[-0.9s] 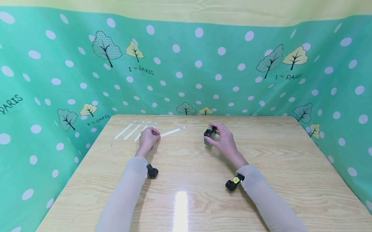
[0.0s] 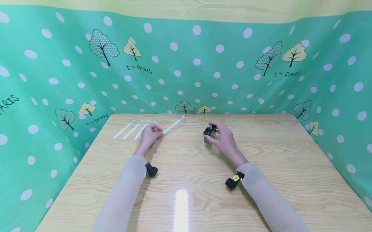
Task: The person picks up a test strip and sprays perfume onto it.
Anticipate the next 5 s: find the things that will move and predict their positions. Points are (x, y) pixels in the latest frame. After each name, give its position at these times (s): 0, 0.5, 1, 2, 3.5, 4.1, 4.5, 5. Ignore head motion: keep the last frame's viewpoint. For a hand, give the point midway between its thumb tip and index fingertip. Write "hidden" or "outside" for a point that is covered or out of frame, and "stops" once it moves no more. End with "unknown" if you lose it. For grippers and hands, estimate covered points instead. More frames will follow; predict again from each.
white paper test strip: (173, 125) (177, 124) (180, 124) (189, 127) (193, 127) stops
dark glass perfume bottle: (209, 134) (209, 134) (208, 134) (206, 132) (207, 126) stops
left hand: (159, 132) (163, 132) (168, 134) (176, 138) (180, 138) stops
right hand: (205, 130) (205, 130) (205, 129) (202, 128) (204, 121) (203, 120) (202, 122) (201, 123)

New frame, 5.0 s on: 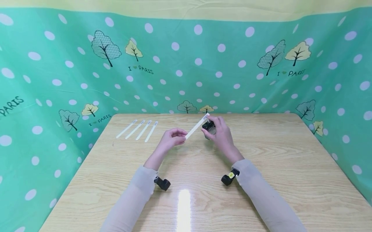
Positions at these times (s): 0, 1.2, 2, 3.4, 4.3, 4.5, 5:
white paper test strip: (197, 126) (186, 124) (170, 124) (162, 131) stops
dark glass perfume bottle: (209, 128) (216, 126) (218, 128) (221, 127) (221, 129) stops
left hand: (184, 137) (174, 135) (161, 135) (153, 137) stops
right hand: (203, 123) (210, 123) (214, 123) (219, 123) (219, 124) stops

